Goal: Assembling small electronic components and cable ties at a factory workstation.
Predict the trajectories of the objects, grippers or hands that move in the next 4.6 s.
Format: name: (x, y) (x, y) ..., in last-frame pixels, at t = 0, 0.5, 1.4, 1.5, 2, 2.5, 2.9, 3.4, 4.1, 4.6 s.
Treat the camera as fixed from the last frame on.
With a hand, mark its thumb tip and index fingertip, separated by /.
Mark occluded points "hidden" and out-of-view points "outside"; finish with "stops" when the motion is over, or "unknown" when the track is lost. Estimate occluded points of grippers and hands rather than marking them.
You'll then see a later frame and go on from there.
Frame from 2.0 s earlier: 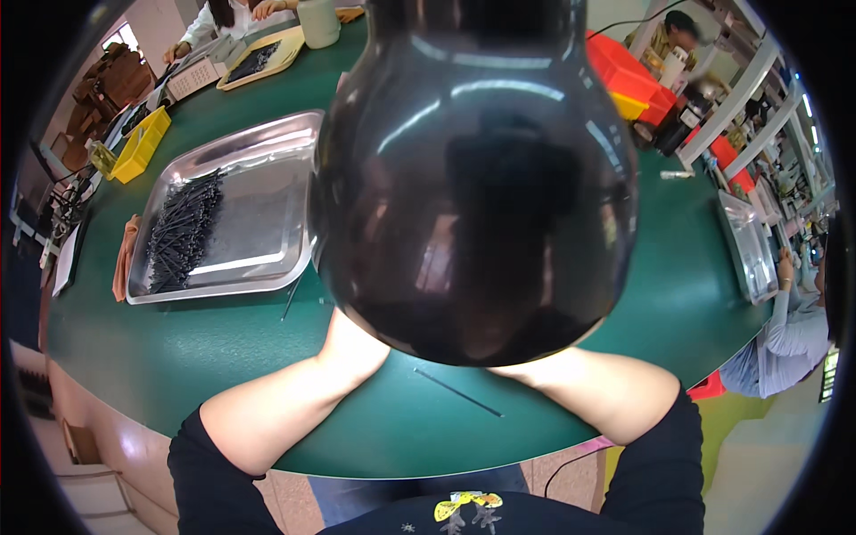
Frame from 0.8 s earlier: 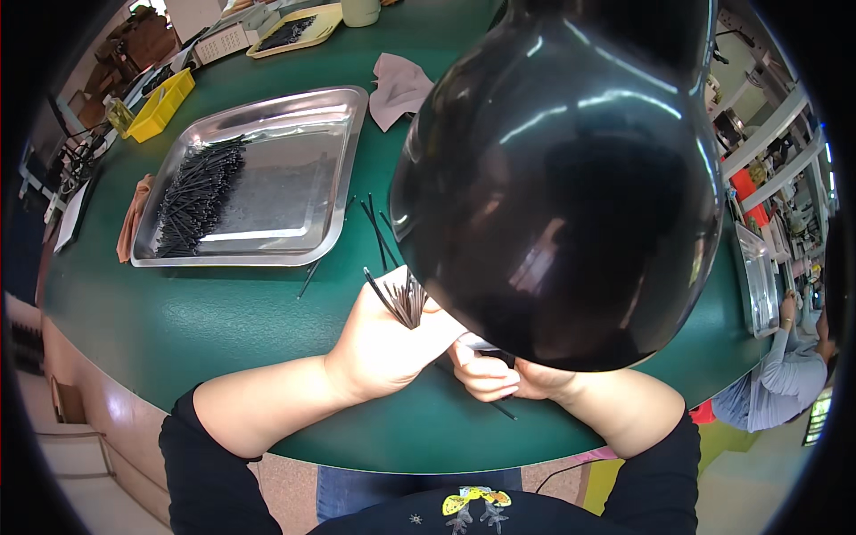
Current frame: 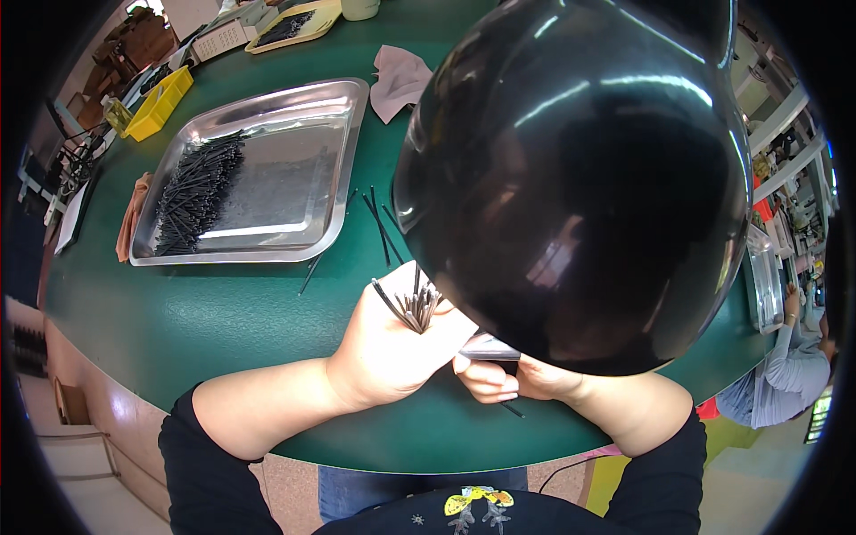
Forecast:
bundle of thin black rods: (416, 306) (414, 303) hidden hidden hidden (435, 288) (439, 304) hidden hidden hidden
silver holder with a row of black rods: (490, 349) (494, 349) (598, 226) (604, 217) (628, 181) hidden hidden hidden hidden hidden
left hand: (469, 321)/(459, 337) (471, 312)/(458, 312) (451, 302)/(464, 270) (456, 313)/(469, 299) (458, 290)/(459, 294) (481, 297)/(482, 317) (480, 318)/(458, 345) (440, 335)/(444, 324) unknown
right hand: (494, 332)/(439, 370) (497, 335)/(452, 379) (582, 220)/(593, 209) (606, 193)/(626, 192) (633, 191)/(638, 181) (599, 200)/(585, 161) (528, 244)/(527, 174) (528, 298)/(534, 184) (507, 325)/(549, 175) (535, 331)/(542, 178)

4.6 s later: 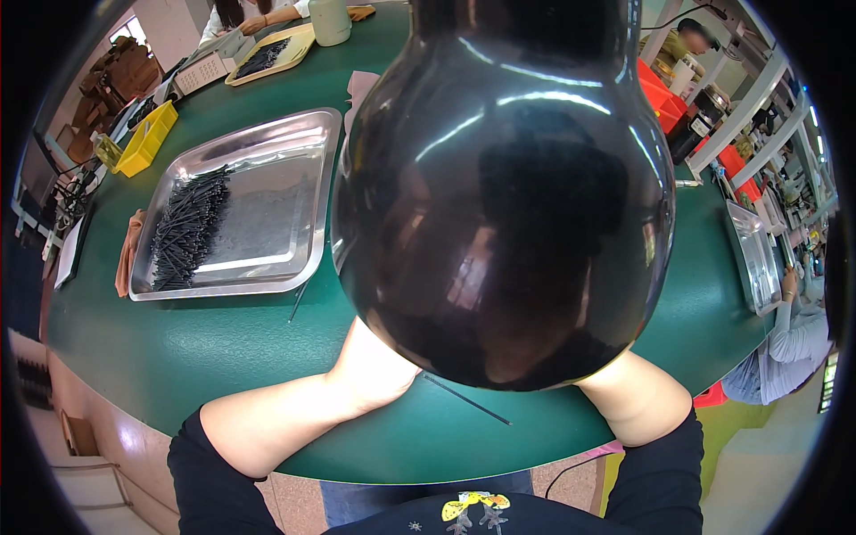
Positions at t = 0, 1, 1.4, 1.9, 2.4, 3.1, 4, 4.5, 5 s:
left hand: (459, 355)/(466, 304) (458, 343)/(468, 316) (459, 346)/(463, 324) (455, 352)/(457, 331) (444, 338)/(451, 330) (450, 341)/(451, 325) (455, 342)/(462, 325) (451, 350)/(456, 340) (447, 344)/(454, 322)
right hand: (501, 343)/(501, 194) (482, 330)/(485, 255) (482, 327)/(480, 266) (486, 332)/(479, 311) (478, 330)/(472, 321) (485, 335)/(479, 321) (481, 287)/(469, 251) (501, 300)/(482, 259) (497, 288)/(485, 227)

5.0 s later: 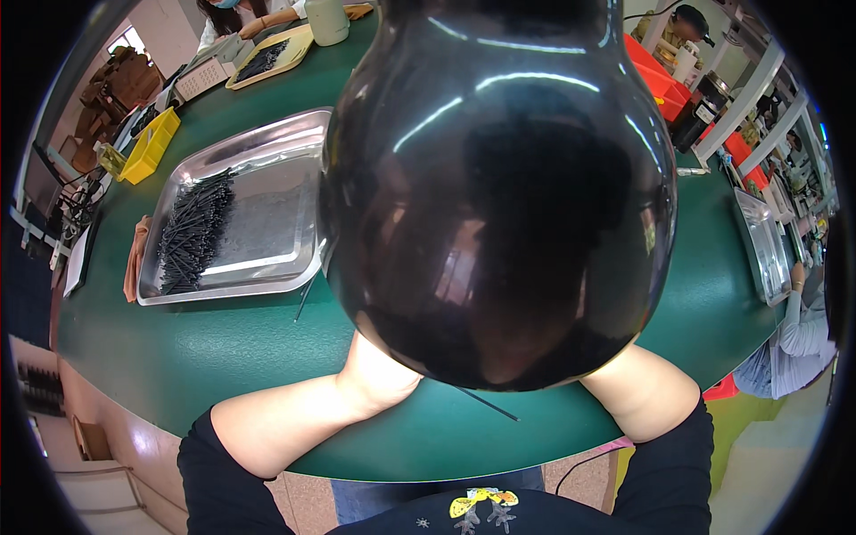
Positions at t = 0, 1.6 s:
left hand: (455, 339)/(461, 317) (475, 350)/(479, 316)

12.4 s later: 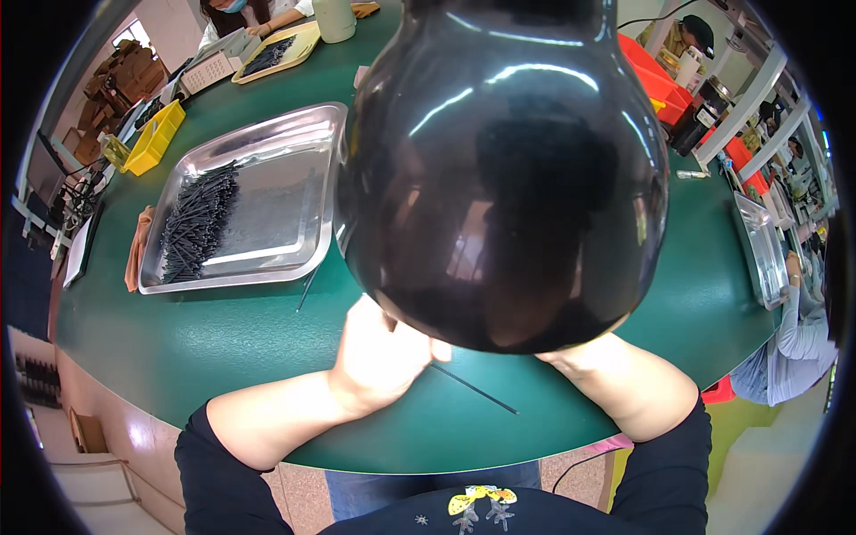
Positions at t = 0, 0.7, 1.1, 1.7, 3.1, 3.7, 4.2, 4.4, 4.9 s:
left hand: (438, 318)/(448, 327) (448, 344)/(462, 329) (428, 353)/(436, 308) (444, 339)/(449, 296) (463, 356)/(473, 295) (437, 340)/(448, 350) (435, 358)/(437, 342) (428, 356)/(430, 298) (428, 332)/(422, 287)
right hand: (521, 281)/(502, 212) (492, 307)/(469, 241) unknown

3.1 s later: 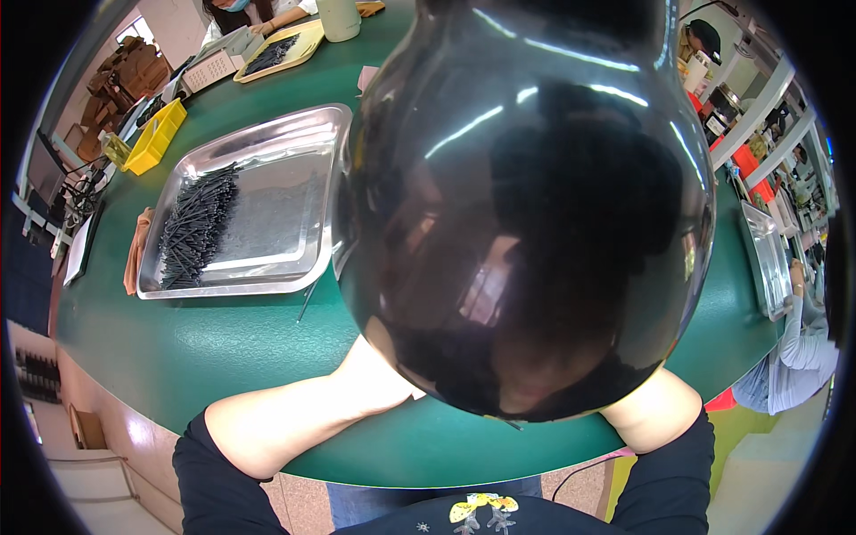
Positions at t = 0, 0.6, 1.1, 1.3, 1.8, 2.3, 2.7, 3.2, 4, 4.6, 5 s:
silver holder with a row of black rods: hidden hidden hidden hidden hidden hidden hidden hidden (605, 189) (645, 208) (645, 208)
left hand: (468, 372)/(479, 308) (441, 352)/(451, 361) (439, 370)/(441, 355) (432, 370)/(434, 309) (432, 344)/(426, 297) (435, 348)/(421, 287) (439, 353)/(438, 339) (411, 284)/(411, 277) (454, 310)/(444, 324) (492, 328)/(481, 321) (474, 361)/(411, 339)

